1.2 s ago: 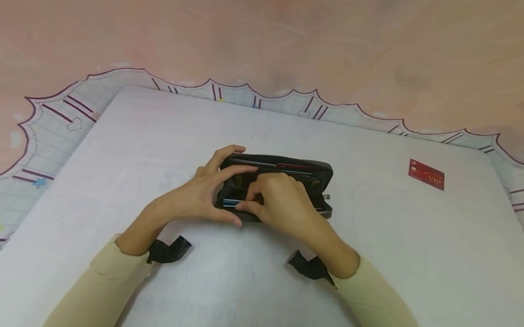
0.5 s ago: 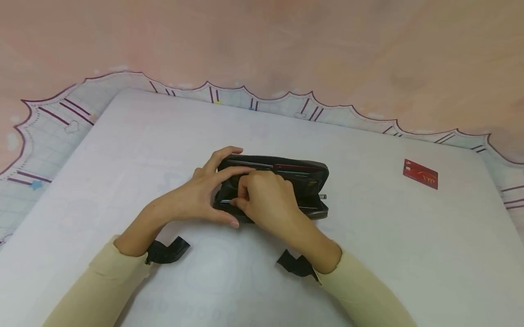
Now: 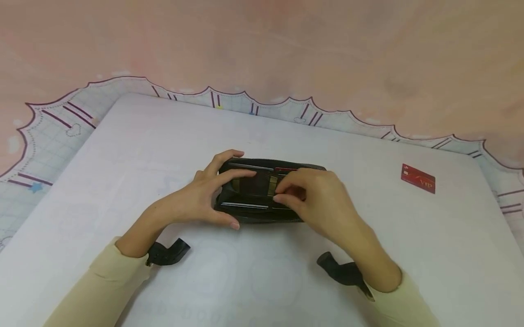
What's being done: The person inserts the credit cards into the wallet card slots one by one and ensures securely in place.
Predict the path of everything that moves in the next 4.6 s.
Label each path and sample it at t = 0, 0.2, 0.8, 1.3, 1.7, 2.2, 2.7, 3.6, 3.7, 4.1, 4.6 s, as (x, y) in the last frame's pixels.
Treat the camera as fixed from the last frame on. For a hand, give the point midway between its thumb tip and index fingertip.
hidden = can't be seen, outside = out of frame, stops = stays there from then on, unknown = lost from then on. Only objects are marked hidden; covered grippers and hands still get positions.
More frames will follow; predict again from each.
red VIP card: (418, 178) (418, 178) (418, 178) (418, 178) (418, 178) (418, 176) (418, 176) (424, 174) (425, 175) (429, 178) (423, 169)
right hand: (272, 197) (315, 186) (395, 166) (426, 161) (429, 172) (425, 178) (421, 178) (424, 177) (425, 177) (434, 176) (430, 167)

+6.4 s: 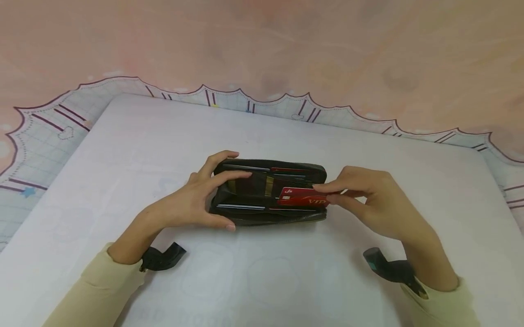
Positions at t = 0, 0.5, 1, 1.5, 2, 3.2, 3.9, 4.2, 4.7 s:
red VIP card: (303, 197) (296, 204) (291, 210) (290, 214) (291, 220) (288, 216) (292, 216) (292, 217) (293, 213)
right hand: (320, 196) (311, 206) (301, 219) (304, 223) (301, 237) (298, 231) (305, 228) (306, 229) (311, 220)

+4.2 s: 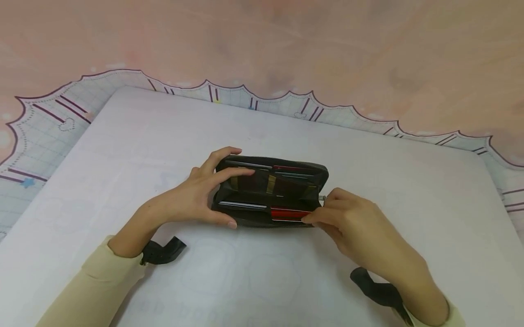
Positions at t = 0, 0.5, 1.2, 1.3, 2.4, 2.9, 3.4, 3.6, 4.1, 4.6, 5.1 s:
red VIP card: (294, 215) (294, 211) (292, 218) (290, 215) (289, 215) (291, 202) (296, 202) (294, 201) (299, 206) (301, 201) (294, 211)
right hand: (307, 227) (312, 219) (297, 227) (297, 225) (297, 222) (303, 208) (312, 209) (311, 208) (315, 216) (313, 216) (313, 221)

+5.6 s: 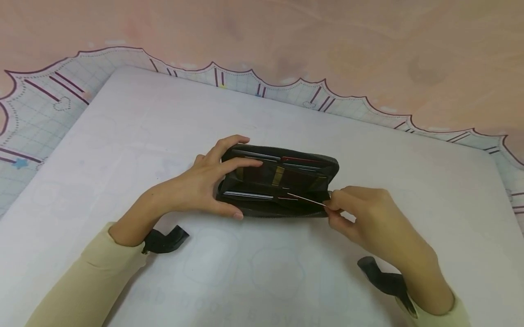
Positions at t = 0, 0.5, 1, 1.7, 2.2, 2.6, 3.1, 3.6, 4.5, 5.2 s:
red VIP card: (308, 200) (309, 199) (306, 199) (297, 218) (302, 210) (312, 192) (290, 206) (291, 205) (290, 199) (295, 200)
right hand: (325, 214) (329, 214) (321, 213) (315, 230) (317, 218) (327, 204) (307, 215) (307, 210) (293, 209) (290, 206)

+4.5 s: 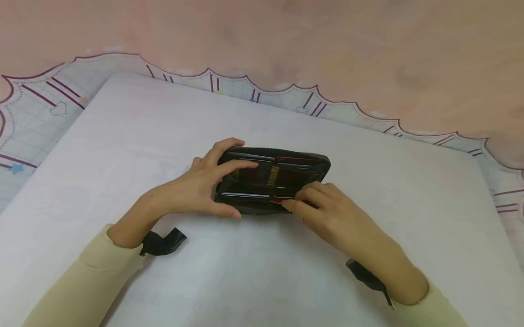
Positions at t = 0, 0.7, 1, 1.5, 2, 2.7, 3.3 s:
dark olive zip wallet: (272, 181) (272, 181) (272, 182) (273, 183) (273, 183) (274, 171) (275, 163)
right hand: (287, 210) (284, 207) (286, 208) (306, 202) (305, 203) (320, 175) (315, 154)

